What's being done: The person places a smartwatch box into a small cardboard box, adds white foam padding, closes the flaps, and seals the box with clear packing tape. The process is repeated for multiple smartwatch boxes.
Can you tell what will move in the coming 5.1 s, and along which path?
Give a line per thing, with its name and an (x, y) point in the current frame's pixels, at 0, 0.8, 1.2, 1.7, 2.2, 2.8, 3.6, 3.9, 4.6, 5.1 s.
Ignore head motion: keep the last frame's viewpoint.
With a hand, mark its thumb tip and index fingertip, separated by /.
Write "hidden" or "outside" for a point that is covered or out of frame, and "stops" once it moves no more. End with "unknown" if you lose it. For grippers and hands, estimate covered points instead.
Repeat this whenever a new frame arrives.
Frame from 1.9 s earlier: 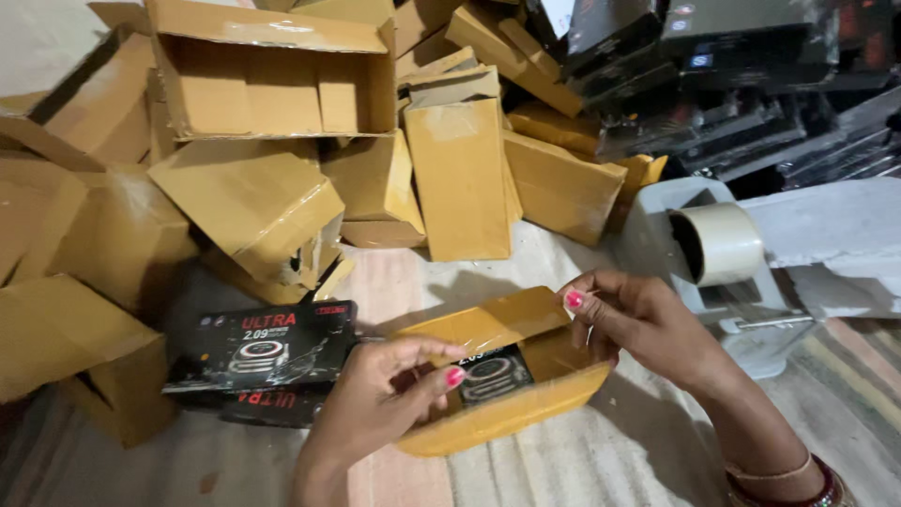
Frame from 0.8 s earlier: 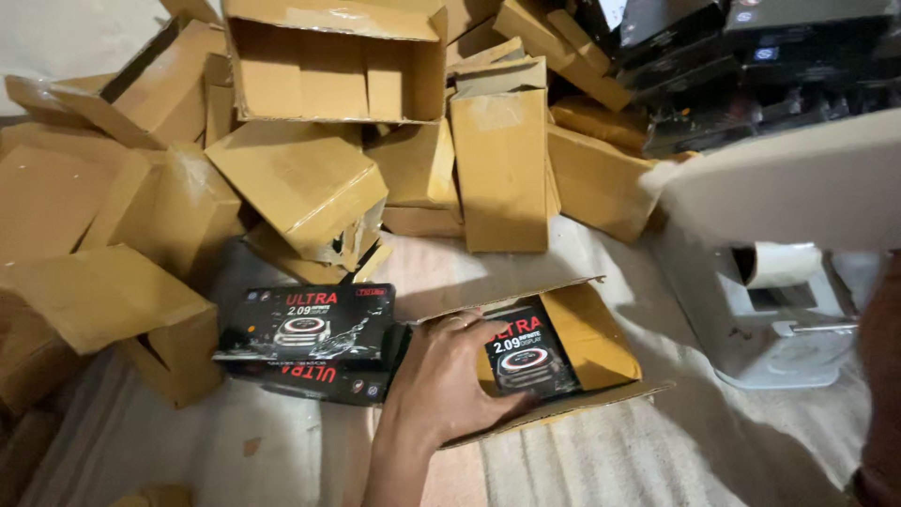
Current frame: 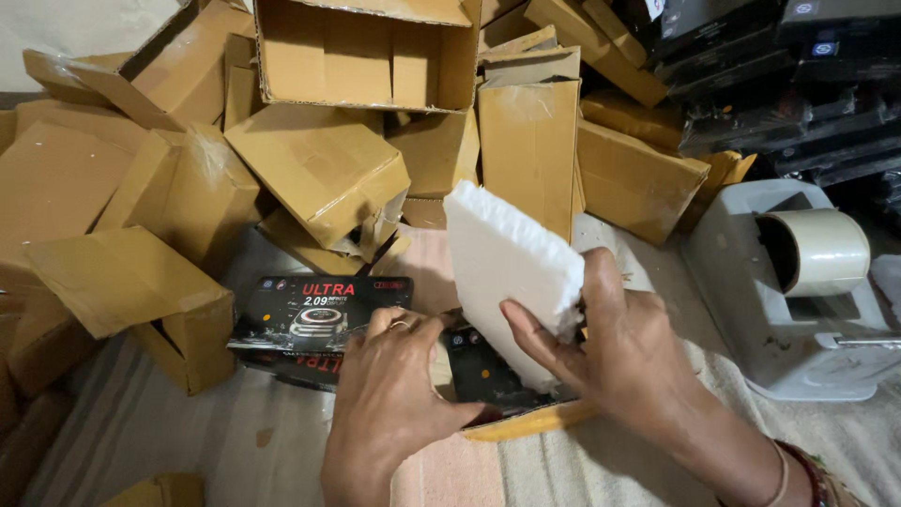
small brown cardboard box: (521, 380) (531, 360) (550, 367) (542, 364) (558, 373) (555, 356) (562, 366) (567, 364) (574, 365) (567, 355)
white foam sheet: (515, 282) (546, 272) (613, 255) (525, 311) (532, 363) (547, 342) (551, 349) (558, 347) (568, 354) (547, 356)
black smartwatch box: (496, 375) (526, 360) (545, 364) (526, 381) hidden hidden hidden hidden hidden hidden
left hand: (480, 408)/(447, 318) (487, 424)/(442, 271) (494, 419)/(458, 335) (490, 443)/(458, 300) (477, 432)/(444, 309) (470, 401)/(450, 309) (442, 372)/(434, 407) (441, 366)/(435, 401) (458, 365)/(443, 405) (458, 347)/(452, 382)
right hand: (517, 309)/(583, 239) (572, 329)/(612, 302) (639, 313)/(683, 288) (582, 363)/(585, 337) (577, 424)/(538, 354) (506, 436)/(490, 399) (511, 442)/(467, 395) (525, 412)/(475, 380) (525, 426)/(485, 382) (565, 402)/(513, 353)

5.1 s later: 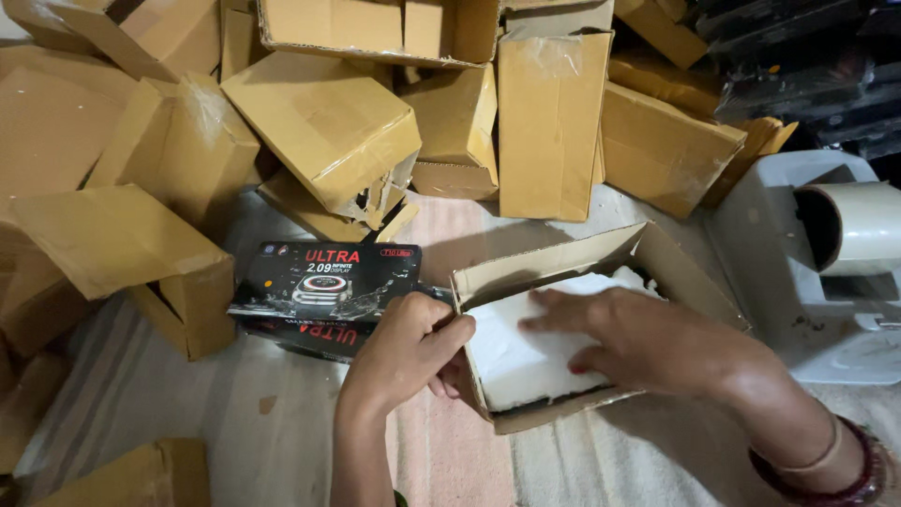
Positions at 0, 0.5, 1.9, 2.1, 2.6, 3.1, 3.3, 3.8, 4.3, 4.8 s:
small brown cardboard box: (586, 335) (591, 344) (582, 340) (581, 336) (592, 345) (596, 339) stops
white foam sheet: (566, 335) (583, 337) (600, 333) (597, 331) (598, 334) (603, 333) (606, 329) stops
left hand: (469, 322)/(461, 358) (466, 330)/(462, 372) (599, 370)/(522, 306) (610, 386)/(545, 291) (610, 395)/(553, 291) (617, 391)/(557, 287) (617, 392)/(556, 293) (620, 385)/(558, 294) (625, 389)/(558, 294) (625, 392)/(556, 295)
right hand: (579, 383)/(526, 330) (559, 410)/(491, 375) (695, 338)/(710, 332) (694, 335)/(703, 288) (694, 363)/(695, 309) (695, 360)/(696, 313) (700, 342)/(703, 321) (698, 338)/(708, 318) (696, 343)/(713, 328) (700, 339)/(714, 331)

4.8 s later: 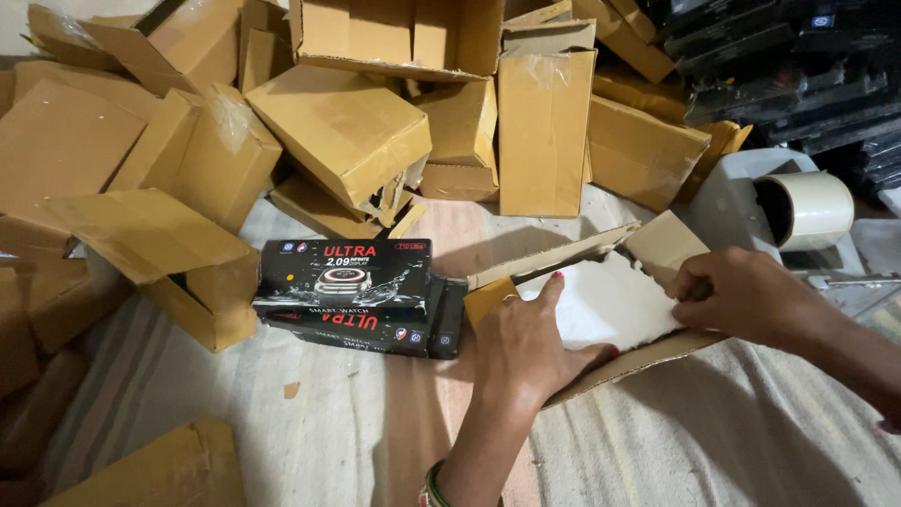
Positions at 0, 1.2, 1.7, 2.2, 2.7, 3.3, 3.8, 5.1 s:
small brown cardboard box: (594, 310) (596, 308) (583, 317) (587, 328) (573, 318) (563, 339) (559, 337) (566, 328)
white foam sheet: (597, 304) (598, 305) (590, 307) (590, 314) (571, 315) (560, 336) stops
left hand: (617, 354)/(551, 278) (614, 350)/(552, 274) (610, 353)/(554, 274) (611, 361)/(536, 235) (546, 343)/(517, 301) (503, 354)/(468, 348) (504, 340)/(486, 308) (523, 333)/(500, 285)
right hand: (676, 310)/(687, 304) (683, 257)/(685, 267) (645, 296)/(650, 287) (646, 304)/(636, 266) (643, 293)/(645, 269) (632, 315)/(619, 288) (640, 314)/(608, 301) (590, 313)/(620, 241)

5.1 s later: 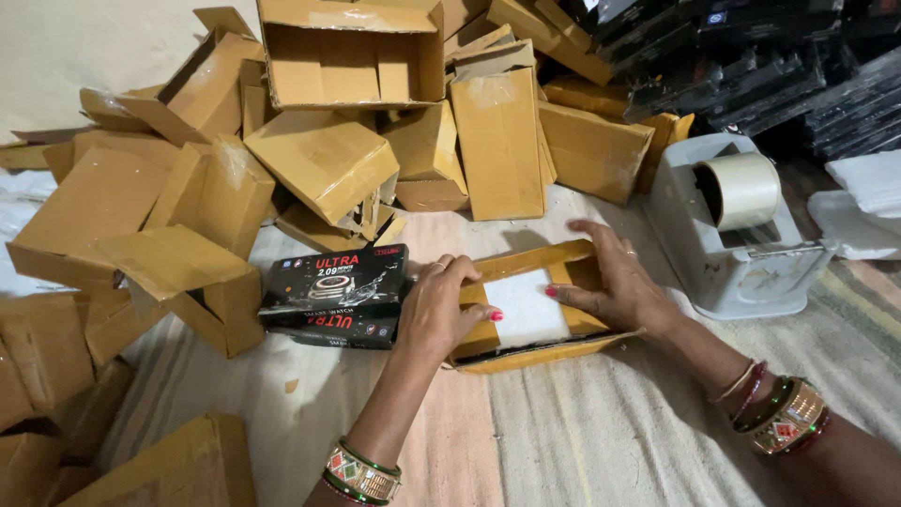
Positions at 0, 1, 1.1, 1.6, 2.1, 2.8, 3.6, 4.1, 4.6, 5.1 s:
small brown cardboard box: (532, 307) (532, 304) (528, 304) (527, 303) (539, 295) (521, 275) (525, 281) (530, 267) (526, 290) (527, 294)
white foam sheet: (525, 308) (524, 294) (521, 290) (517, 288) (533, 284) (515, 268) hidden hidden hidden hidden
left hand: (495, 314)/(471, 274) (489, 339)/(466, 298) (489, 328)/(468, 297) (488, 310)/(466, 294) (505, 313)/(485, 301) (492, 265)/(486, 254) (508, 259)/(489, 242) (521, 243)/(505, 195) (515, 258)/(529, 227) (575, 314)/(505, 234)
right hand: (552, 292)/(576, 227) (608, 341)/(577, 266) (587, 322)/(575, 269) (553, 306)/(575, 267) (561, 343)/(611, 304) (545, 229)/(531, 224) (521, 252)/(541, 241) (536, 243)/(553, 236) (533, 290)/(545, 284) (536, 287)/(557, 308)

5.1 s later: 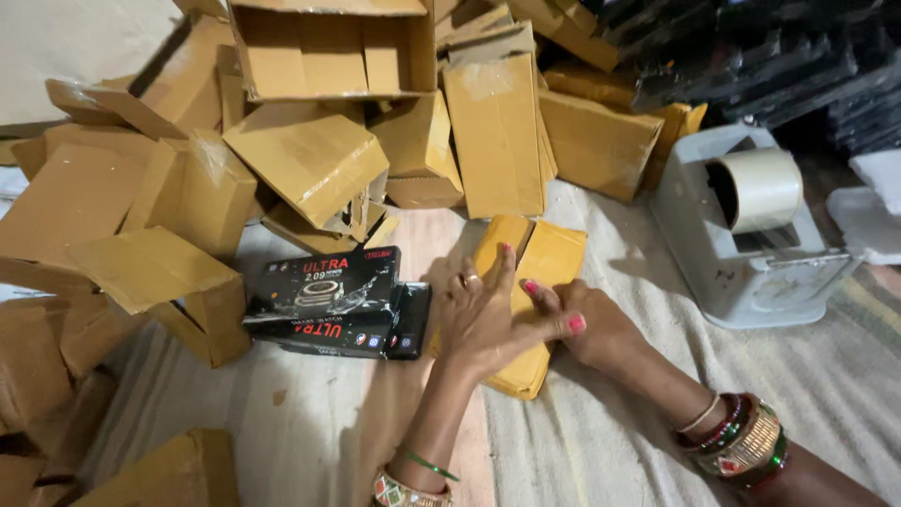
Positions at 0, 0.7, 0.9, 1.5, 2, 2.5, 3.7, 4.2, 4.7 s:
small brown cardboard box: (527, 303) (527, 335) (530, 336) (528, 334) (534, 325) (530, 330) (526, 340) stops
left hand: (577, 328)/(502, 238) (504, 404)/(544, 287) (508, 407)/(543, 296) (529, 400)/(542, 312) (528, 394)/(515, 322) (525, 392)/(510, 330) (526, 397)/(527, 305) (530, 402)/(545, 323) (516, 394)/(537, 327)
right hand: (536, 295)/(559, 317) (675, 376)/(658, 343) (656, 354)/(641, 322) (627, 355)/(619, 342) (598, 237)/(561, 244) (593, 254)/(561, 271) (552, 326)/(563, 278) (563, 320)/(555, 289) (545, 393)/(544, 275)

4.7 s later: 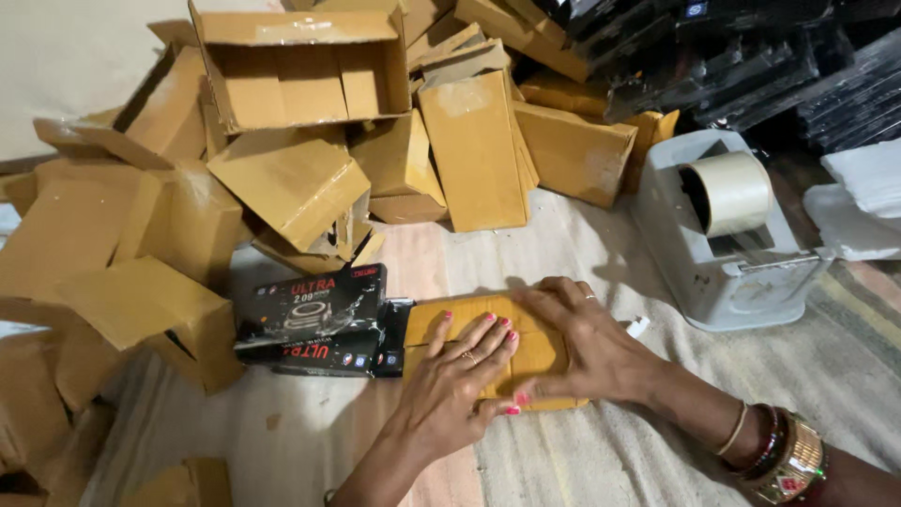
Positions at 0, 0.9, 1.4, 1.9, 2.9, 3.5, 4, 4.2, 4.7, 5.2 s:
small brown cardboard box: (493, 355) (493, 345) (506, 336) (508, 332) (492, 330) (501, 332) (500, 334) (495, 332) (497, 325) (496, 323)
strip of clear packing tape: hidden hidden hidden hidden hidden (757, 233) (778, 223) (784, 247) (800, 306) (522, 282)
left hand: (492, 403)/(508, 336) (528, 408)/(497, 278) (546, 397)/(555, 284) (536, 392)/(547, 286) (528, 388)/(521, 298) (561, 359)/(538, 266) (559, 353)/(534, 264) (559, 351)/(529, 260) (558, 353)/(519, 259) (557, 355)/(500, 264)
right hand: (516, 401)/(511, 285) (535, 403)/(519, 278) (574, 387)/(589, 309) (623, 305)/(594, 279) (535, 277)/(549, 265) (783, 219)/(794, 246) (811, 216)/(783, 219) (828, 266)/(810, 274) (813, 347)/(828, 353) (544, 281)/(566, 277)

